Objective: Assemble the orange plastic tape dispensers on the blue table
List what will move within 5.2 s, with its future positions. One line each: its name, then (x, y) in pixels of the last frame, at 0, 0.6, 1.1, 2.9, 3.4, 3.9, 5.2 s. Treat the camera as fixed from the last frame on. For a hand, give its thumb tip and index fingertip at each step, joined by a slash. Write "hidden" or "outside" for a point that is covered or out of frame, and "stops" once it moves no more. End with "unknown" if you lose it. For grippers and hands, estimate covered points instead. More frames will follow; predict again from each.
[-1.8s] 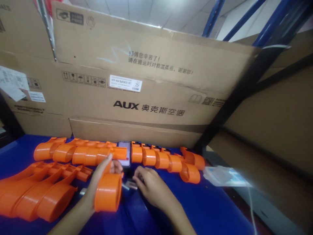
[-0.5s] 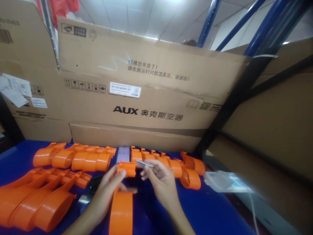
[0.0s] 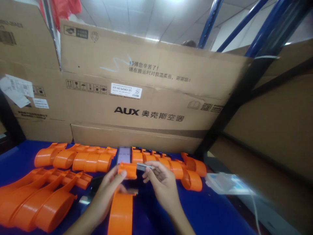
orange tape dispenser frame: (122, 202) (123, 202) (126, 203) hidden hidden (112, 193) (121, 207)
small metal cutter blade: (143, 168) (143, 167) (139, 165) hidden hidden (119, 155) hidden
glossy black roller: hidden hidden hidden hidden hidden (138, 182) (125, 169)
right hand: (146, 167)/(146, 163) (147, 167)/(146, 163) (144, 168)/(145, 161) (129, 205)/(123, 211) (124, 205)/(120, 205) (138, 183)/(135, 181) (145, 173)/(140, 171)

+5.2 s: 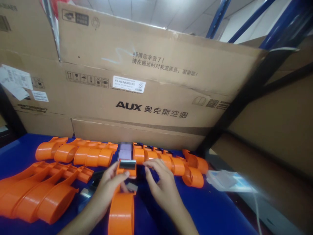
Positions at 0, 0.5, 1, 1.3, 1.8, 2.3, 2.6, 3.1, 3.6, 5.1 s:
dark blue plastic flap: hidden hidden hidden (147, 178) (141, 164) (137, 167) (136, 168) (136, 169) (133, 170) (129, 174)
right hand: (147, 169)/(142, 167) (142, 183)/(137, 180) (143, 179)/(139, 177) (139, 174)/(138, 174) (145, 167)/(145, 163) (137, 172)/(139, 167) (136, 173)/(136, 168) (139, 175)/(135, 170) (140, 178)/(134, 169) (146, 166)/(142, 165)

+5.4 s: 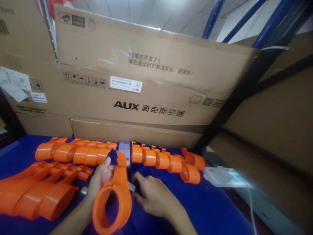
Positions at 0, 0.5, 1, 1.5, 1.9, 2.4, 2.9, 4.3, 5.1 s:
orange tape dispenser frame: (116, 186) (135, 192) (136, 191) (140, 181) (141, 184) (140, 183) (118, 166) (143, 197) (158, 179)
glossy black roller: hidden hidden hidden hidden hidden hidden hidden (121, 168) (130, 161)
dark blue plastic flap: (113, 157) (120, 166) (135, 161) (146, 161) (142, 167) (143, 167) (138, 174) (135, 170) (143, 165)
left hand: (113, 156)/(121, 160) (121, 166)/(128, 158) (124, 167)/(130, 157) (126, 173)/(122, 157) (127, 172)/(121, 155) (127, 172)/(121, 154) (123, 168)/(121, 153) (128, 168)/(127, 168) (123, 160)/(128, 163)
right hand: (139, 191)/(135, 181) (147, 168)/(143, 166) (143, 167)/(137, 156) (151, 165)/(149, 153) (146, 173)/(143, 160) (145, 173)/(142, 159) (136, 186)/(139, 159) (147, 171)/(142, 168) (160, 175)/(162, 160)

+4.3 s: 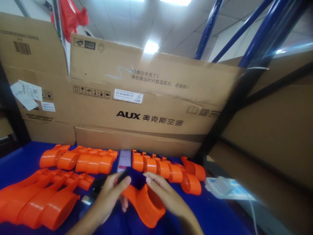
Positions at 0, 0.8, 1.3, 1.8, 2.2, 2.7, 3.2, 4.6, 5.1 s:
orange tape dispenser frame: (144, 203) (157, 184) outside (223, 227) (220, 221) stops
orange tape dispenser frame: (191, 183) (191, 183) (191, 183) (191, 183) (189, 182) (196, 170) (143, 173) (114, 188) (120, 203)
glossy black roller: (122, 176) (132, 169) hidden hidden hidden hidden hidden hidden hidden
dark blue plastic flap: (136, 178) (144, 174) hidden hidden hidden hidden hidden hidden hidden
left hand: (129, 177)/(128, 177) (125, 169)/(129, 171) (125, 171)/(128, 172) (125, 171)/(128, 171) (126, 172)/(128, 175) (129, 175)/(130, 176) (127, 174)/(128, 163) (115, 163)/(122, 174) (125, 169)/(125, 175)
right hand: (148, 179)/(143, 177) (161, 184)/(162, 169) (226, 215)/(234, 221) (214, 198)/(226, 194) (188, 176)/(195, 173) (193, 163)/(199, 160) (145, 183)/(151, 168) (135, 192)/(134, 194) (148, 168)/(146, 162)

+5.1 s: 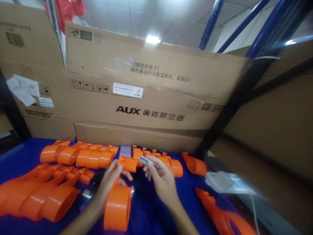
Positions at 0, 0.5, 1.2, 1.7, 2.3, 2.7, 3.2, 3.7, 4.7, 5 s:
orange tape dispenser frame: (119, 197) (121, 198) (128, 201) (126, 197) (125, 199) (128, 200) hidden hidden (129, 204) (128, 206)
small metal cutter blade: (146, 161) (143, 163) (141, 165) (140, 162) (138, 162) (133, 163) hidden hidden hidden hidden
glossy black roller: hidden hidden hidden hidden hidden hidden hidden (133, 179) (133, 168) (131, 170)
left hand: (124, 164)/(125, 170) (124, 164)/(125, 167) (130, 170)/(132, 165) (126, 166)/(128, 164) (127, 166)/(129, 165) (129, 169)/(132, 168) unknown
right hand: (148, 163)/(146, 157) (146, 164)/(143, 158) (144, 168)/(141, 162) (148, 163)/(146, 163) (146, 166)/(144, 167) (141, 170)/(139, 168) (139, 184)/(127, 169) (136, 181)/(130, 176) (142, 175)/(136, 167) (140, 179)/(134, 169)

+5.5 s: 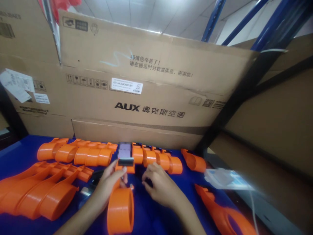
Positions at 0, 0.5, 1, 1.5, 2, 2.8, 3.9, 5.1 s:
glossy black roller: (126, 162) (125, 161) (124, 160) (124, 160) (125, 160) (127, 163) (128, 166) (129, 168)
dark blue plastic flap: hidden hidden hidden hidden hidden (143, 168) (139, 174) (139, 176)
left hand: (127, 167)/(126, 165) (126, 166)/(125, 166) (125, 165)/(125, 165) (125, 165)/(124, 165) (125, 165)/(125, 166) (129, 167)/(129, 167) (131, 171)/(130, 168) (132, 173)/(130, 168)
right hand: (145, 180)/(143, 181) (146, 189)/(145, 185) (146, 179)/(147, 181) (144, 183)/(144, 180) (138, 178)/(137, 182) (145, 164)/(147, 161) (140, 178)/(140, 179) (139, 180)/(140, 183)

